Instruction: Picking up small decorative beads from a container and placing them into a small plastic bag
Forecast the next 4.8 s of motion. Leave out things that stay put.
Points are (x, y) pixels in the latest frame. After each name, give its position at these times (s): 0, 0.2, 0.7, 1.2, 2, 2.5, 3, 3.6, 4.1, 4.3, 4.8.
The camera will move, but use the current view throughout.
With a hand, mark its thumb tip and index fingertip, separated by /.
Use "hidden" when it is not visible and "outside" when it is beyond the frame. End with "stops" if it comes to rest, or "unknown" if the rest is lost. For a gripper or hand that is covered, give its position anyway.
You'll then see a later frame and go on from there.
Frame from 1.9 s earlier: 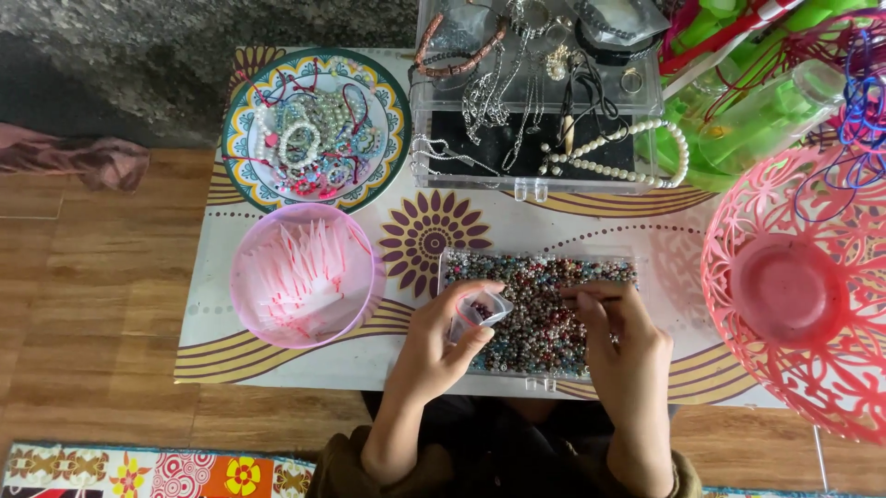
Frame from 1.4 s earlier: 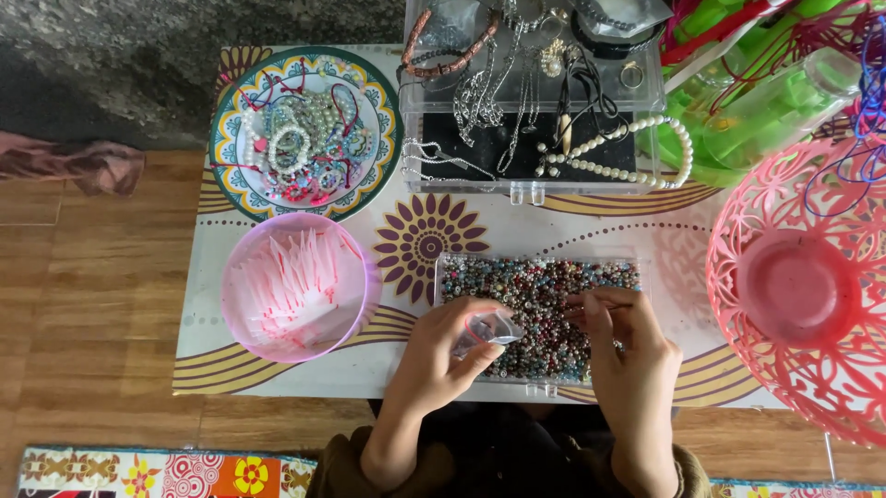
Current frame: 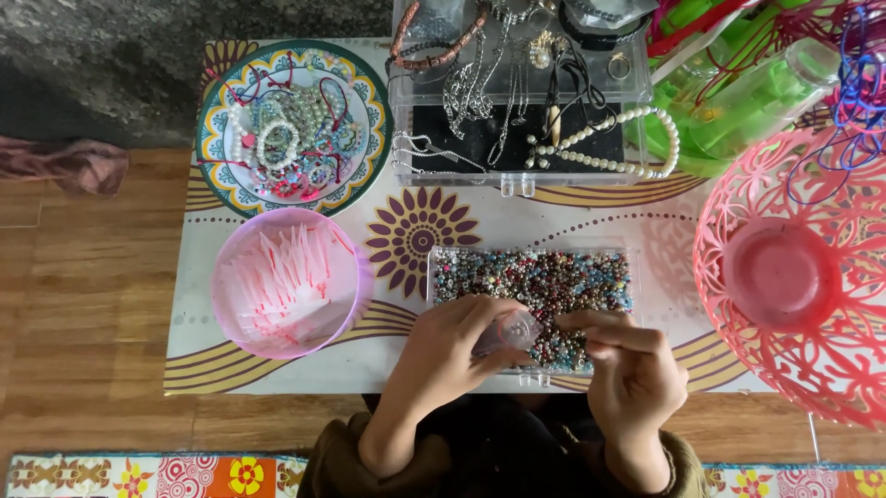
right hand: (599, 345)/(595, 340) (581, 312)/(565, 306) (587, 310)/(567, 302) (580, 300)/(572, 294) (607, 318)/(593, 326) (570, 288)/(561, 285) (595, 300)/(580, 300) (593, 299)/(580, 295) (604, 300)/(579, 297) (617, 319)/(596, 317) (591, 296)/(579, 292)

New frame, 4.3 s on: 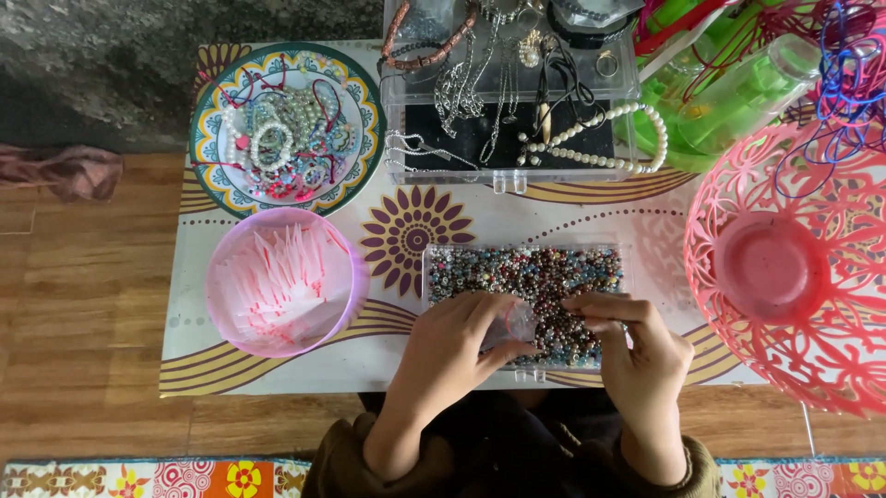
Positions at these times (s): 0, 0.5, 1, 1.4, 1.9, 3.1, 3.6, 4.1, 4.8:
right hand: (609, 312)/(589, 310) (584, 291)/(572, 287) (578, 292)/(563, 288) (603, 295)/(582, 293) (576, 312)/(560, 307) (575, 317)/(562, 314) (599, 334)/(585, 347) (562, 311)/(550, 308) (601, 332)/(584, 345)

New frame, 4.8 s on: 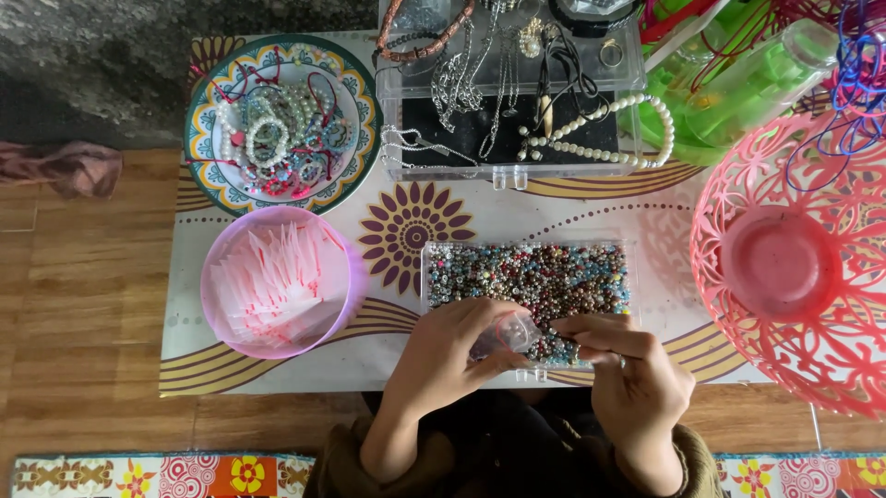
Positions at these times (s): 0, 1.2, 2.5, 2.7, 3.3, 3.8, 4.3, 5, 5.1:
right hand: (602, 333)/(585, 346) (566, 299)/(557, 293) (594, 300)/(577, 299) (602, 351)/(587, 352) (570, 290)/(557, 295) (590, 322)/(580, 339) (556, 289)/(546, 291) (602, 335)/(590, 348) (551, 349)/(543, 349)

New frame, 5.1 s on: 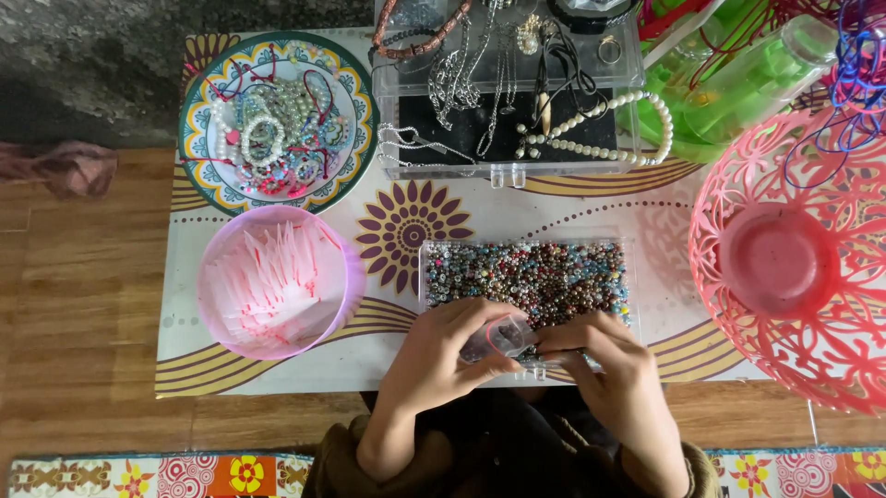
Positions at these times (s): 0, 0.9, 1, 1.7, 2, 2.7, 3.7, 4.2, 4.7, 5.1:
right hand: (552, 346)/(543, 347) (588, 313)/(577, 309) (603, 309)/(590, 306) (575, 308)/(562, 304) (595, 308)/(579, 309) (575, 318)/(563, 321) (579, 320)/(560, 323) (611, 320)/(593, 333) (575, 316)/(559, 317) (593, 313)/(578, 319)

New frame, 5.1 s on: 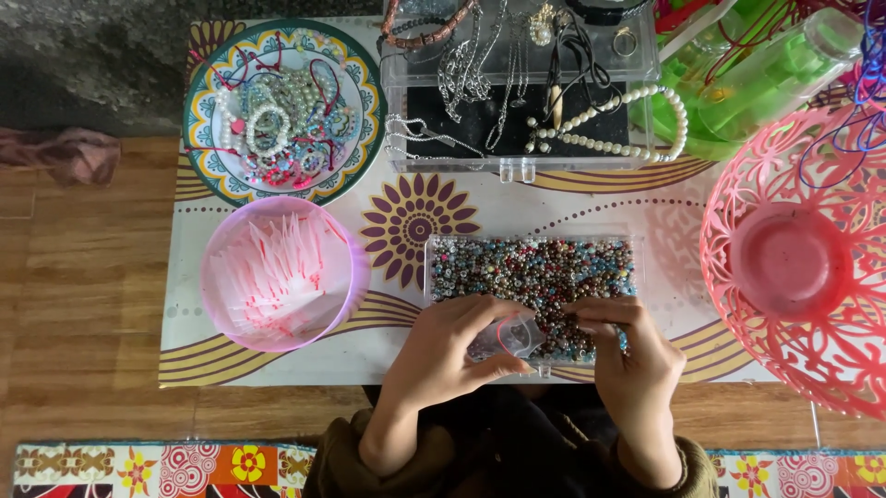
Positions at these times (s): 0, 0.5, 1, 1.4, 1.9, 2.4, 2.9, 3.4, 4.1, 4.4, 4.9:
small clear plastic zip bag: (505, 340) (504, 341) (505, 340) (504, 339) (504, 339) (503, 337) (500, 335) (498, 337) (479, 335) (468, 345) (467, 337)
left hand: (529, 367)/(526, 317) (531, 369)/(528, 317) (529, 369)/(527, 317) (529, 367)/(526, 317) (529, 368)/(526, 318) (526, 364)/(522, 315) (521, 362)/(523, 314) (521, 361)/(521, 316) (494, 362)/(506, 313) (479, 362)/(499, 314) (477, 358)/(498, 310)
right hand: (600, 312)/(584, 317) (612, 308)/(602, 313) (580, 321)/(566, 322) (603, 319)/(589, 329) (595, 311)/(588, 311) (557, 329)/(545, 330) (571, 316)/(560, 310) (553, 332)/(541, 328) (535, 327)/(530, 318) (534, 335)/(532, 328) (544, 327)/(537, 324)

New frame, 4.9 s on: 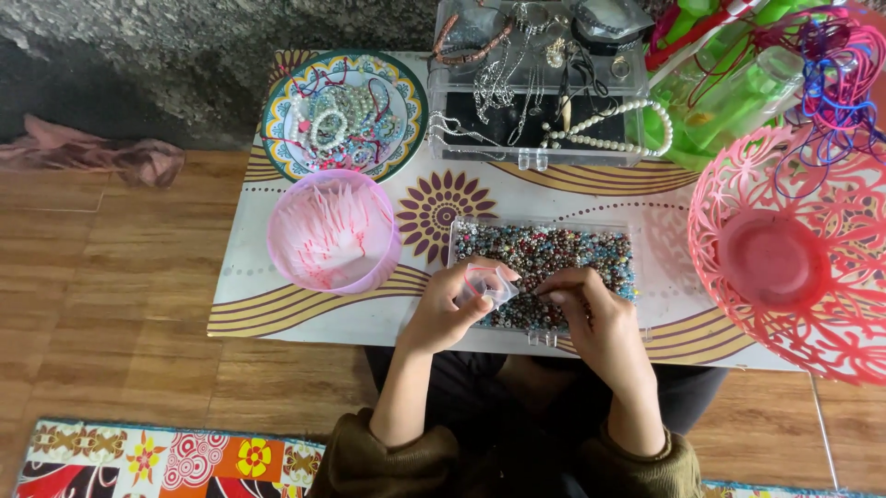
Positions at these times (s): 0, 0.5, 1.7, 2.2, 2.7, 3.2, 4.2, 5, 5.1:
small clear plastic zip bag: (486, 286) (489, 283) (491, 294) (491, 294) (499, 297) stops
left hand: (494, 296)/(513, 272) (493, 291)/(515, 277) (498, 298)/(517, 288) (499, 304)/(520, 289) (508, 311)/(527, 287) (508, 308)/(527, 287) (514, 314)/(528, 285) stops
right hand: (552, 291)/(546, 286) (574, 270)/(570, 264) (539, 316)/(534, 318) (609, 282)/(591, 296) (551, 307)/(543, 311) (548, 308)/(539, 312) (600, 285)/(596, 297) (548, 310)/(539, 311) (548, 305)/(541, 308)

